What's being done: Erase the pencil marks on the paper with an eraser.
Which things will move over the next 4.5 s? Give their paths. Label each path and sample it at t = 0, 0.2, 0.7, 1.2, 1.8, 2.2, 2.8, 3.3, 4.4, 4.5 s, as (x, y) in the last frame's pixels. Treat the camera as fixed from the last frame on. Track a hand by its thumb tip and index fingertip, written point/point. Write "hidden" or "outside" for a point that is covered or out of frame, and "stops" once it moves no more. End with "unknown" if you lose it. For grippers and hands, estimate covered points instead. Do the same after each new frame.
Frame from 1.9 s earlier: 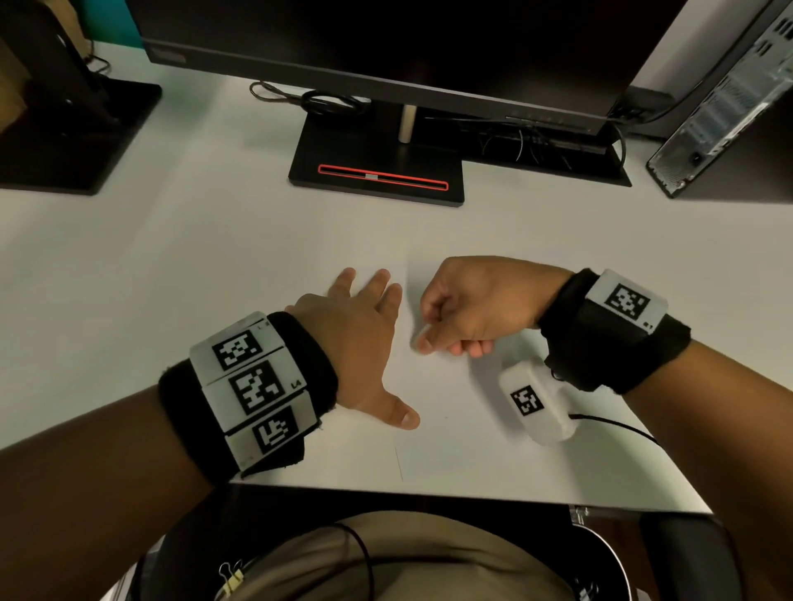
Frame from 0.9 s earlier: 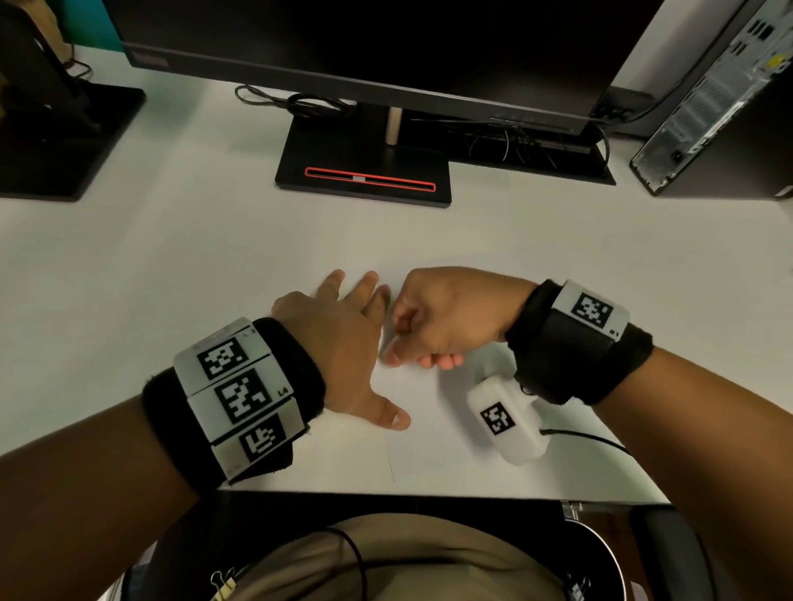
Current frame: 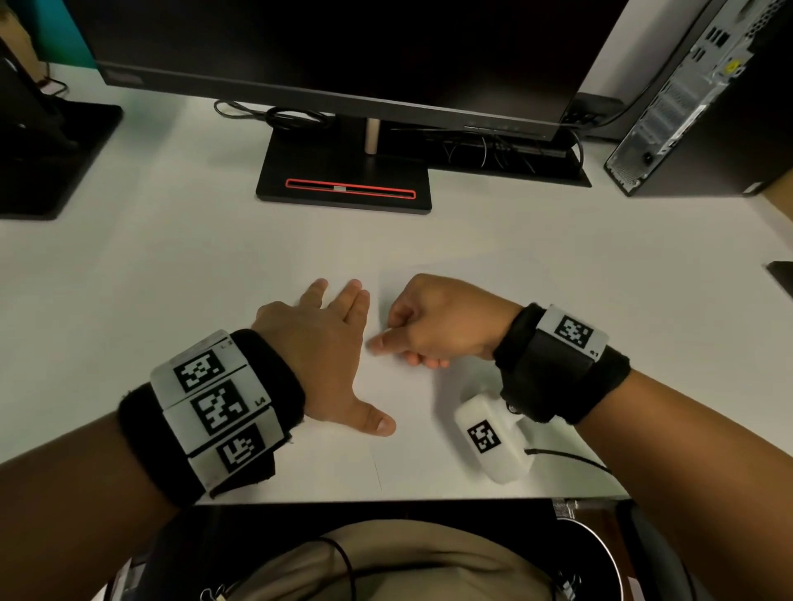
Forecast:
small white eraser: (375, 340) (375, 334) (398, 342) (427, 320) (433, 314) (435, 304) (415, 302) (384, 333) (395, 317) (404, 312)
right hand: (369, 342)/(403, 360) (373, 334)/(406, 353) (395, 345)/(429, 361) (421, 320)/(453, 334) (428, 317)/(454, 326) (439, 308)/(461, 312) (416, 303)/(437, 307) (387, 333)/(413, 335) (396, 318)/(422, 318) (403, 313)/(428, 315)

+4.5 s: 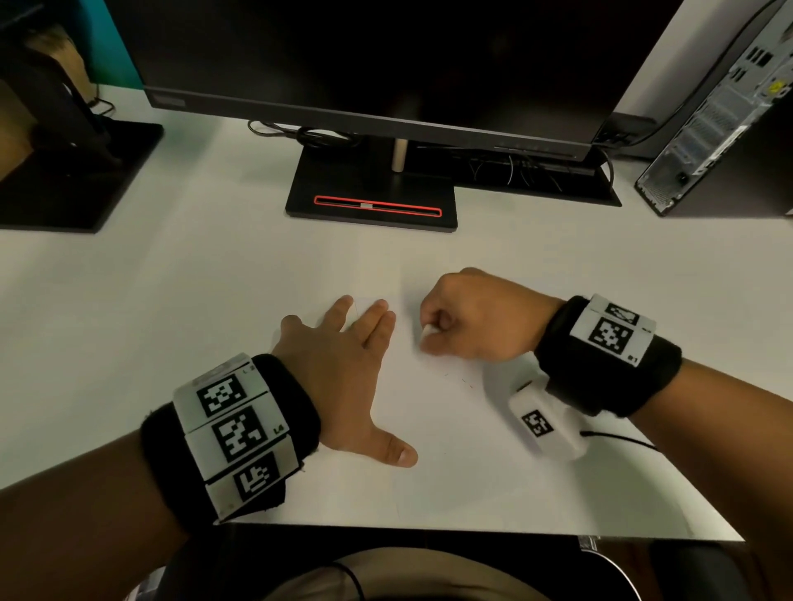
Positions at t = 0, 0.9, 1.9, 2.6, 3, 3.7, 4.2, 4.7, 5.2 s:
small white eraser: (429, 332) (457, 316) (433, 314) (408, 330) (418, 299) hidden hidden hidden hidden
left hand: (413, 461)/(389, 314) (414, 440)/(394, 319) (417, 439)/(381, 307) (415, 439)/(382, 308) (416, 439)/(381, 308) (416, 438)/(379, 308) (417, 440)/(379, 308) (419, 438)/(383, 306) (395, 352)/(394, 289)
right hand: (428, 333)/(454, 336) (453, 318)/(474, 324) (426, 318)/(452, 322) (403, 332)/(431, 336) (407, 303)/(436, 310) (397, 318)/(425, 331) (433, 300)/(448, 323) (447, 306)/(465, 329) (608, 338)/(625, 364)

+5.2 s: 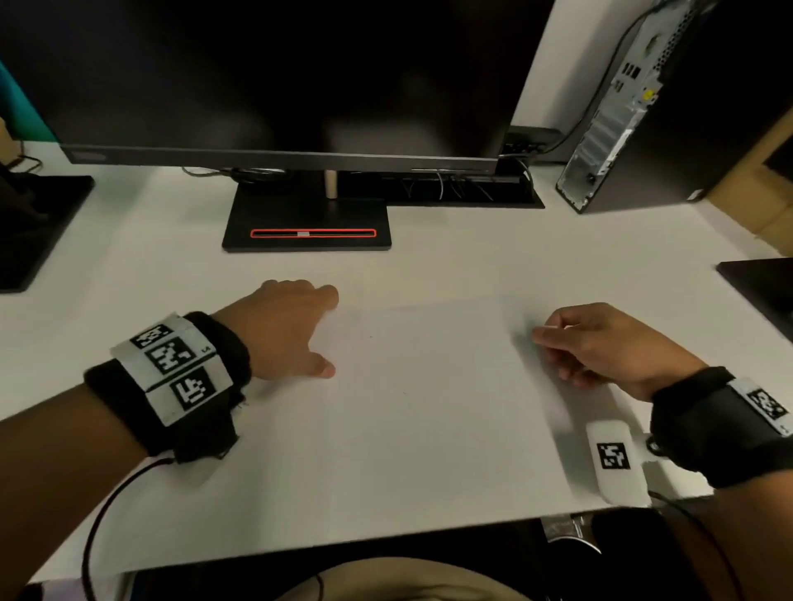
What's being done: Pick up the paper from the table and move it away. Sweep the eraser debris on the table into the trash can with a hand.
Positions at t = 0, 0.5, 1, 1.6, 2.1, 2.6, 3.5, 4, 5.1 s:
small white eraser: hidden (548, 312) (575, 186) (605, 191) (513, 155) (105, 323) (105, 330) stops
white sheet of paper: (428, 403) (430, 379) (452, 196) (480, 196) (343, 172) (40, 273) (73, 308) stops
left hand: (336, 371)/(332, 311) (342, 320)/(348, 299) (328, 176)/(338, 140) (354, 150)/(346, 133) (184, 164)/(183, 154) outside unknown
right hand: (532, 332)/(549, 353) (530, 315)/(552, 341) (560, 190)/(550, 196) (600, 193)/(588, 190) (506, 150)/(498, 183) (99, 309)/(120, 311) unknown

